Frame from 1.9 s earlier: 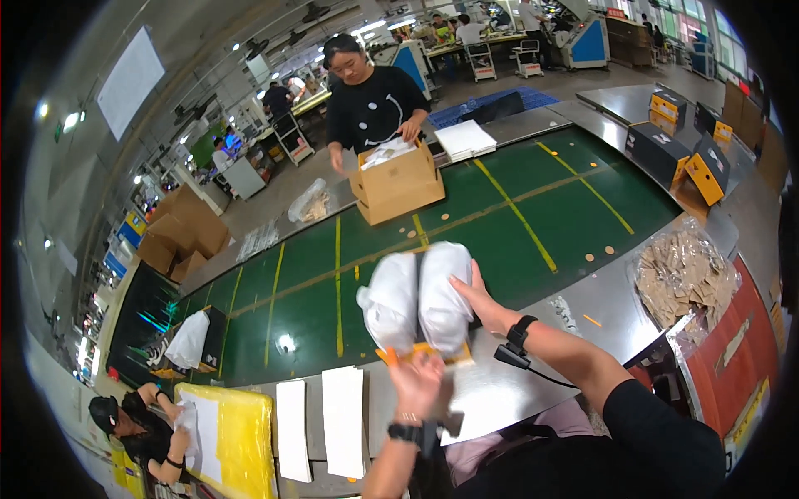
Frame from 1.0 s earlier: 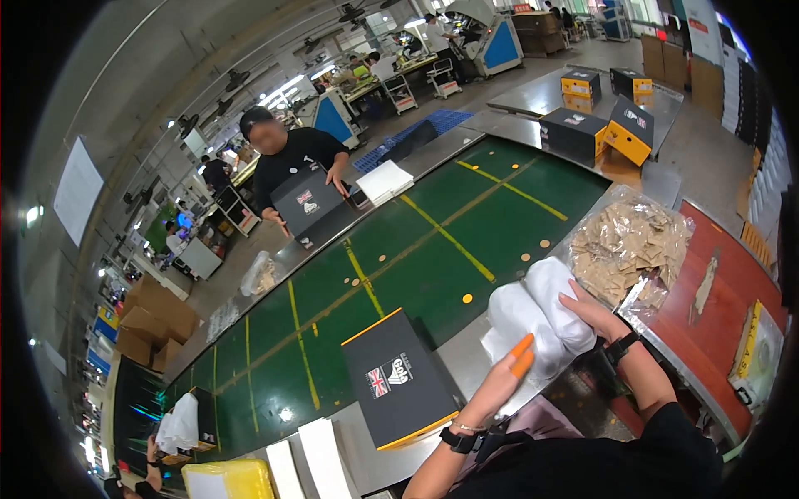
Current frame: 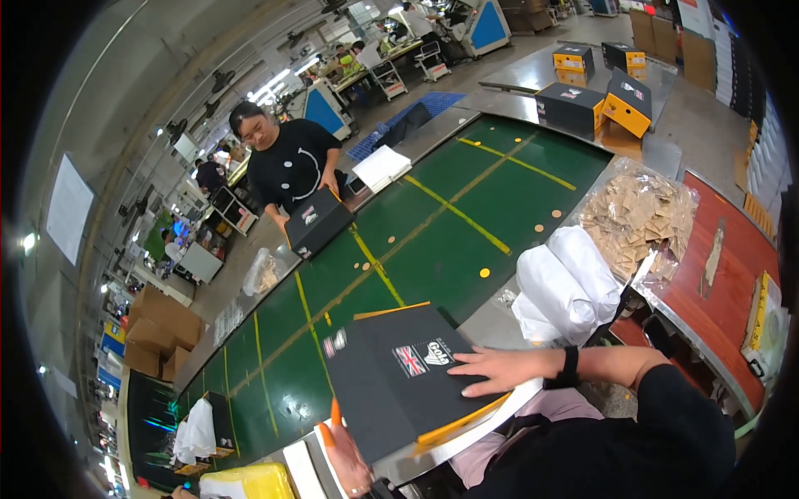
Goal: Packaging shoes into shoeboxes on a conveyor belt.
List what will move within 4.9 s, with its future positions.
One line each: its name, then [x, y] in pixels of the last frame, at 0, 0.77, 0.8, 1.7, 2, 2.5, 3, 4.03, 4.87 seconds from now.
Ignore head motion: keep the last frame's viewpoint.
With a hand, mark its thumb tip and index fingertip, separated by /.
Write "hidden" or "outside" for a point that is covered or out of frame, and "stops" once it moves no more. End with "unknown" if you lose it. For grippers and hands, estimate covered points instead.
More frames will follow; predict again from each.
black and orange shoebox: [412, 374] [441, 341] [441, 342] [406, 349] [410, 348] [352, 301] [387, 239] [438, 355] [424, 375]
shoe wrapped in white tissue: [549, 296] [549, 296] [549, 296] [549, 296] [549, 296] [549, 296] [549, 296] [560, 282] [437, 328]
left hand: [318, 424]/[337, 404] [443, 393]/[425, 377] [442, 393]/[427, 379] [399, 411]/[354, 392] [380, 412]/[351, 412] [300, 352]/[284, 346] [293, 316]/[281, 305] [470, 424]/[485, 419] [458, 445]/[481, 446]
right hand: [468, 396]/[450, 372] [475, 317]/[478, 296] [477, 312]/[479, 293] [463, 273]/[450, 264] [469, 264]/[458, 253] [518, 197]/[501, 167] [539, 190]/[526, 161] [576, 278]/[561, 251] [490, 333]/[461, 264]

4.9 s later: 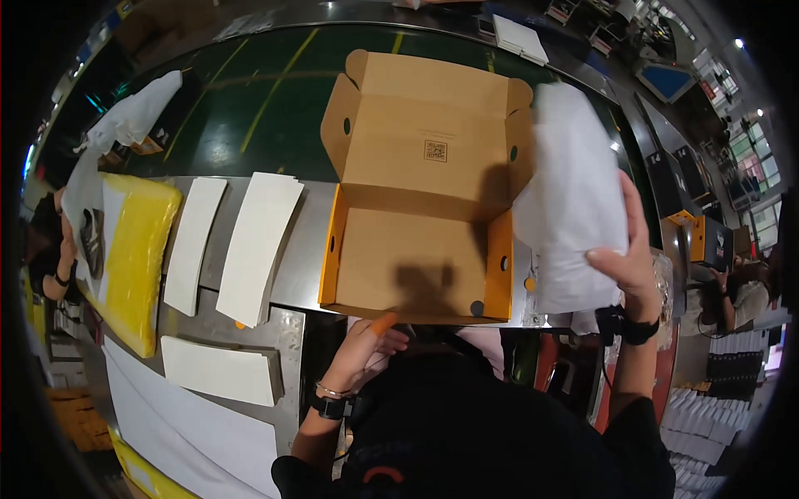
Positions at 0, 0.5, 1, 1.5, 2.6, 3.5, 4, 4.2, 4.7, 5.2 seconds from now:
black and orange shoebox: [422, 212] [392, 276] [417, 268] [458, 189] stops
shoe wrapped in white tissue: [574, 200] [454, 230] [480, 226] [523, 212] [476, 251] [434, 270] [441, 263] [445, 262] [479, 293] [479, 293]
white paper divider sheet: hidden hidden hidden hidden [271, 228] [267, 229] [257, 227] [240, 220] [463, 242] [485, 249]
small cardboard disc: hidden hidden hidden hidden [299, 142] [300, 123] stops
left hand: [389, 313]/[403, 332] [396, 331]/[385, 340] [424, 335]/[415, 325] [489, 313]/[499, 292] [312, 193]/[283, 148] [284, 262]/[254, 237] [257, 265]/[247, 278] [234, 253]/[226, 248] [409, 245]/[415, 236] [447, 260]/[449, 219]
right hand: [588, 256]/[601, 175] [468, 265]/[446, 204] [484, 261]/[470, 198] [508, 251]/[511, 182] [482, 274]/[470, 211] [469, 317]/[458, 257] [469, 307]/[449, 263] [469, 302]/[451, 259] [520, 291]/[532, 245] [602, 282]/[620, 270]

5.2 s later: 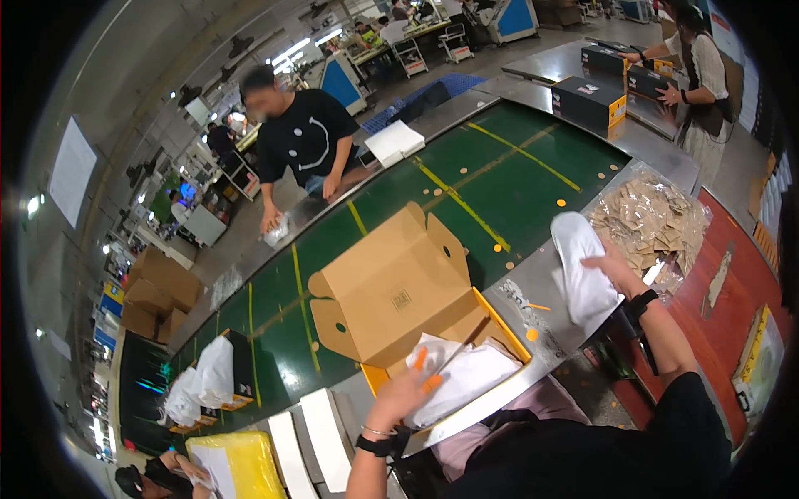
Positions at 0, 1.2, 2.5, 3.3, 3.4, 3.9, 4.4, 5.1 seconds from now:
black and orange shoebox: [415, 322] [415, 322] [430, 320] [433, 315] [424, 322] stops
shoe wrapped in white tissue: [584, 268] [433, 353] stops
white paper divider sheet: [459, 348] [462, 365] stops
small brown desiccant packet: hidden hidden [629, 231] [457, 351] stops
left hand: [437, 378]/[423, 350] [425, 392]/[421, 358] [427, 398]/[415, 382] [405, 399]/[390, 381] [430, 394]/[413, 375] [570, 381]/[579, 378] [578, 375]/[595, 362] [514, 326]/[531, 315]
right hand: [584, 266]/[594, 234] [551, 296]/[546, 287] [631, 245]/[629, 241] [371, 186]/[367, 177] [341, 192]/[336, 185] [365, 241]/[361, 237] [367, 246]/[364, 239] [350, 272]/[346, 265]

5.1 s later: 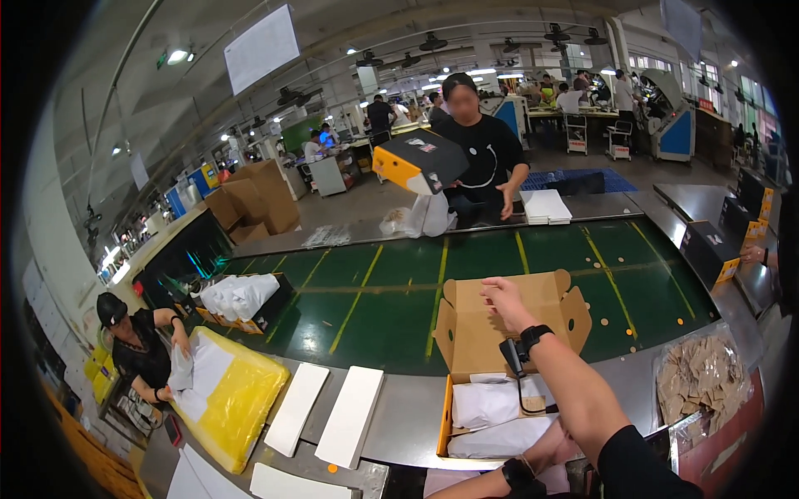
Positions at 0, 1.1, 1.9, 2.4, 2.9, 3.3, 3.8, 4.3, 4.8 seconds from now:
black and orange shoebox: [499, 368] [523, 368] [525, 369] [529, 365] [513, 356] [512, 351] [527, 375] [523, 414] [512, 414]
left hand: [579, 409]/[595, 407] [460, 409]/[444, 388] [474, 416]/[458, 413] [473, 419]/[450, 392] [457, 404]/[441, 395] [455, 402]/[435, 390] [467, 398]/[444, 380] [436, 445]/[435, 431] [445, 404]/[439, 391]
right hand: [483, 291]/[481, 284] [588, 407]/[596, 382] [581, 410]/[592, 378] [577, 412]/[590, 379] [597, 330]/[589, 333] [572, 293]/[555, 300] [584, 353]/[591, 320] [633, 410]/[631, 394] [579, 395]/[574, 364]

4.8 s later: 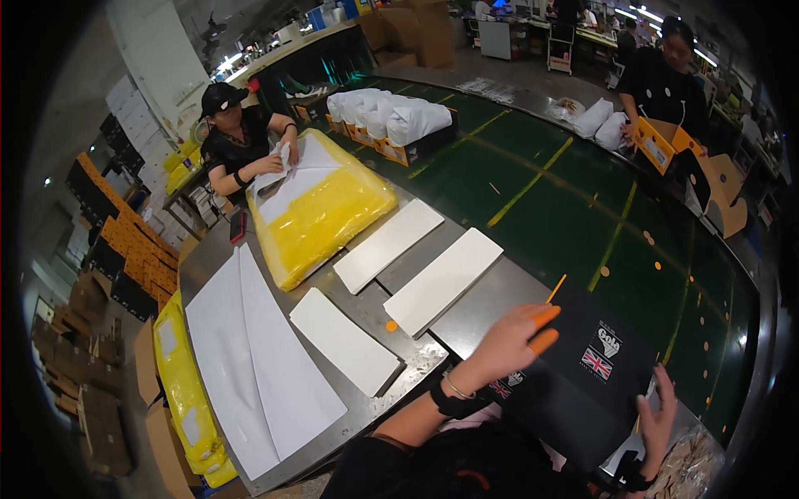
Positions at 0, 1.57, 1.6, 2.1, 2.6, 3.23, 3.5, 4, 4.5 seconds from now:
black and orange shoebox: [581, 374] [613, 335] [614, 335] [615, 336] [610, 331] [618, 348] [603, 337] [603, 334] [596, 332]
left hand: [549, 330]/[550, 311] [570, 323]/[551, 271] [570, 322]/[552, 273] [567, 319]/[549, 272] [562, 315]/[545, 267] [586, 305]/[588, 285] [572, 320]/[576, 303] [564, 326]/[568, 309] [566, 333]/[569, 316]
right hand: [640, 403]/[657, 370] [697, 363]/[696, 332] [692, 361]/[695, 333] [675, 360]/[687, 344] [675, 355]/[687, 342] [674, 357]/[686, 343] [660, 383]/[664, 356] [644, 381]/[661, 356] [629, 378]/[653, 312]

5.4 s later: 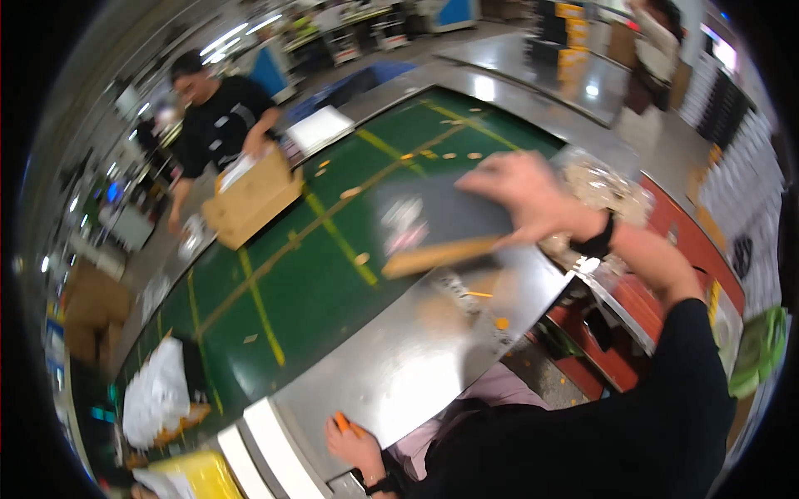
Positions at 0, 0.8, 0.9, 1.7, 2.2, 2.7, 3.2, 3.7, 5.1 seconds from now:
black and orange shoebox: [187, 393] [187, 393] [187, 393] [213, 385] [222, 380] [288, 353] [390, 390] [338, 361] [325, 383]
pair of tissue-wrapped shoes: [160, 387] [160, 387] [160, 387] [179, 368] [184, 358] [246, 316] [337, 362] [399, 312] [472, 290]
left hand: [353, 422]/[339, 413] [348, 406]/[341, 400] [340, 404]/[335, 400] [177, 414]/[193, 411] [188, 403]/[211, 387] [241, 366]/[275, 348] [344, 439]/[346, 429] [414, 324]/[382, 314] [271, 441]/[282, 420]
right hand: [504, 244]/[473, 181] [416, 343]/[380, 315] [416, 351]/[379, 323] [420, 383]/[385, 347] [415, 386]/[377, 352] [372, 367]/[348, 323] [377, 329]/[365, 304] [452, 252]/[422, 265] [399, 384]/[377, 359]

